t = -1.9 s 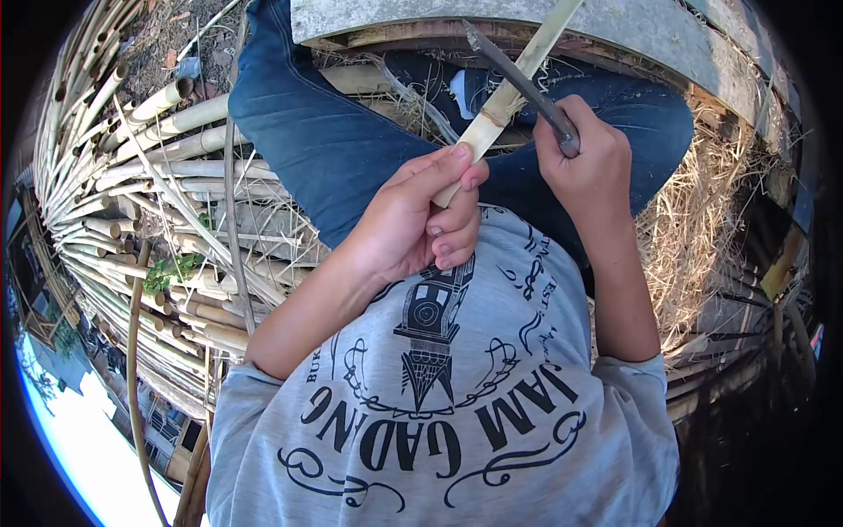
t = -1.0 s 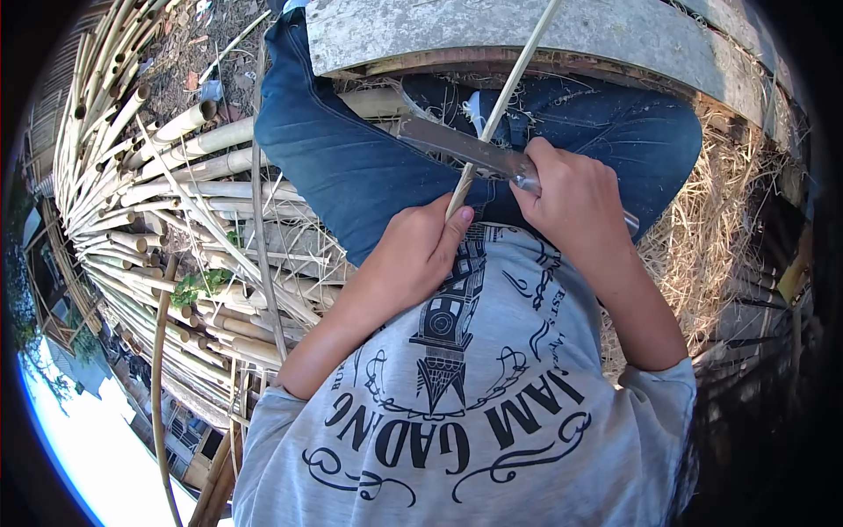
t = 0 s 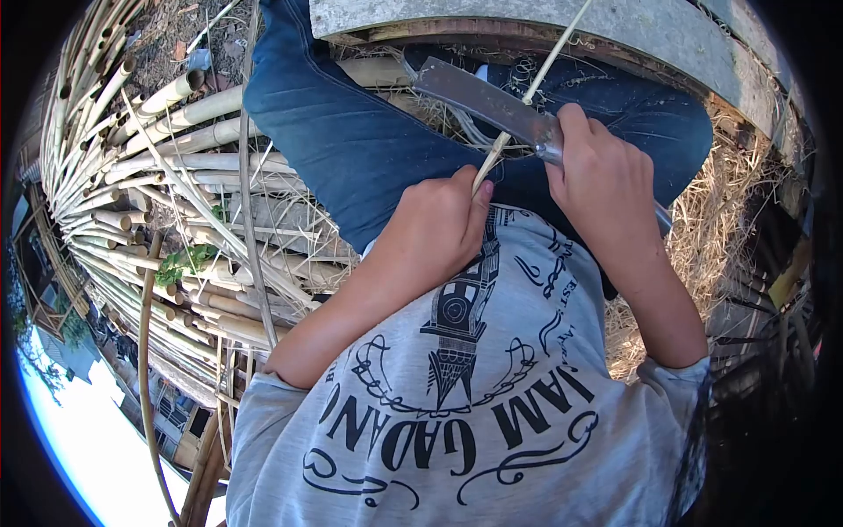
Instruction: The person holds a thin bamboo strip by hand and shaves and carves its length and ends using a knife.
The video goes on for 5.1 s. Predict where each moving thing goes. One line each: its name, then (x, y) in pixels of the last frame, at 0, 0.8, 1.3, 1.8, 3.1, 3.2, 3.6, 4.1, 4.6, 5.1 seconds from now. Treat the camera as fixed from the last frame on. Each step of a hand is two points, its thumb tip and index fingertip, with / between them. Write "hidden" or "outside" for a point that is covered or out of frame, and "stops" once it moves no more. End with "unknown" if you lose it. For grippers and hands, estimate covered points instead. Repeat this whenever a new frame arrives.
thin bamboo strip: (539, 78) (537, 68) (520, 71) (530, 67) (485, 45) (485, 46) (491, 54) (504, 64) (503, 68) (498, 77)
metal knife with broad blade: (523, 121) (601, 93) (588, 78) (509, 115) (460, 112) (461, 105) (467, 110) (501, 112) (521, 114) (481, 123)
left hand: (487, 185)/(474, 193) (478, 177)/(473, 174) (465, 167)/(453, 169) (465, 176)/(456, 173) (403, 162)/(395, 175) (397, 163)/(388, 174) (406, 172)/(398, 178) (416, 181)/(408, 188) (419, 185)/(410, 190) (417, 190)/(409, 195)
right hand: (561, 158)/(572, 137) (600, 135)/(616, 121) (604, 105)/(620, 96) (536, 142)/(556, 125) (489, 143)/(501, 105) (485, 138)/(505, 104) (470, 139)/(511, 126) (500, 140)/(548, 125) (518, 140)/(562, 118) (484, 148)/(526, 121)

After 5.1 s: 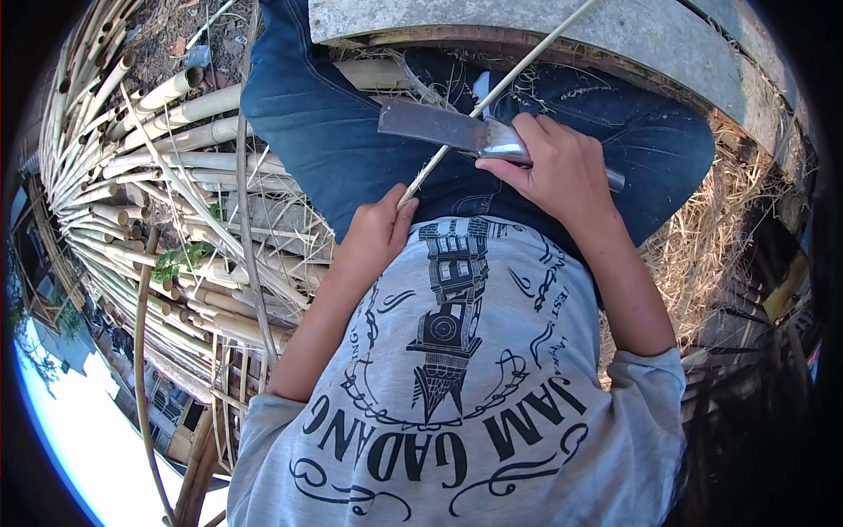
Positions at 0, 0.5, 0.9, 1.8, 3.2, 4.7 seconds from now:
thin bamboo strip: (499, 88) (492, 86) (475, 97) (479, 96) stops
metal knife with broad blade: (481, 137) (483, 121) (683, 53) (591, 48) (482, 111) (548, 82)
left hand: (414, 202)/(405, 206) (412, 199)/(404, 206) (393, 215)/(385, 220) (397, 205)/(390, 212) (394, 203)/(383, 229) (391, 213)/(382, 236)
right hand: (482, 163)/(526, 136) (484, 152)/(530, 122) (667, 73)/(690, 95) (582, 71)/(619, 95) (475, 137)/(533, 133) (539, 109)/(594, 111)

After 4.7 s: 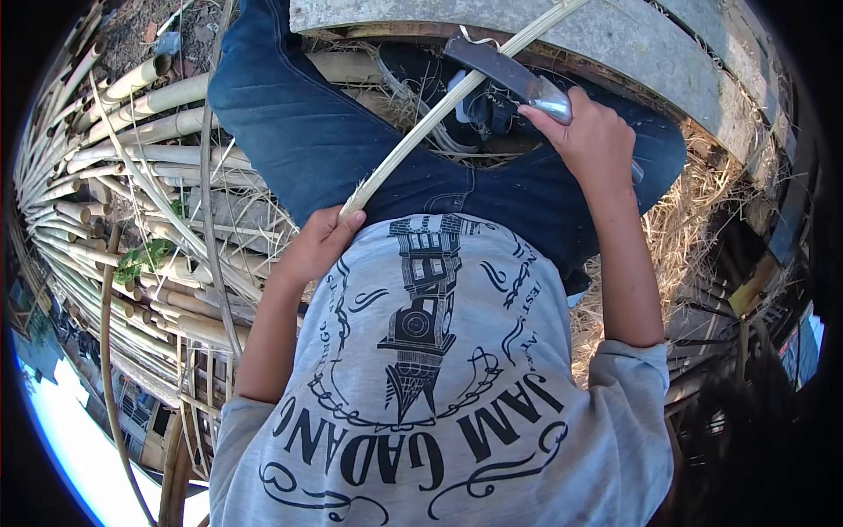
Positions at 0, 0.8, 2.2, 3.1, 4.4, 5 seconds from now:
thin bamboo strip: (461, 91) (468, 100) (511, 106) (506, 90) (525, 98) (520, 94)
metal knife with broad blade: (531, 87) (472, 125) (588, 95) (612, 89) (592, 110) (563, 127)
left hand: (362, 212)/(353, 236) (325, 259)/(325, 274) (334, 274)/(339, 272) (342, 273)/(352, 267) (327, 250)/(322, 271) (336, 244)/(333, 260)
right hand: (520, 113)/(573, 117) (466, 150)/(518, 156) (576, 112)/(618, 131) (599, 111)/(638, 124) (613, 122)/(635, 137) (573, 157)/(610, 148)

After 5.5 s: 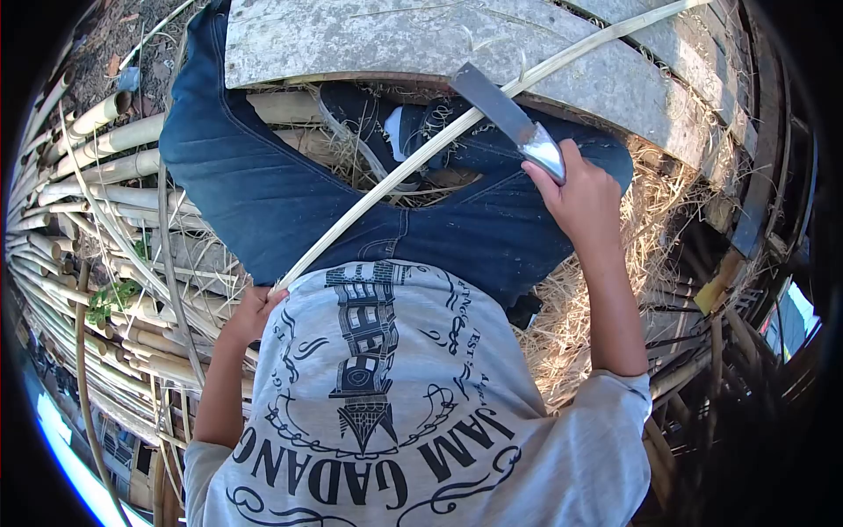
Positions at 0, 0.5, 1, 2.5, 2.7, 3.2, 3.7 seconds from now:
thin bamboo strip: (457, 128) (445, 127) (439, 126) (452, 121) (455, 120) (493, 102) (524, 69)
metal knife with broad blade: (526, 133) (526, 128) (603, 104) (588, 113) (600, 114) (647, 97) (705, 109)
right hand: (525, 164)/(564, 165) (525, 160)/(564, 163) (594, 125)/(609, 145) (586, 140)/(616, 150) (594, 140)/(621, 149) (644, 119)/(660, 143) (701, 123)/(700, 148)

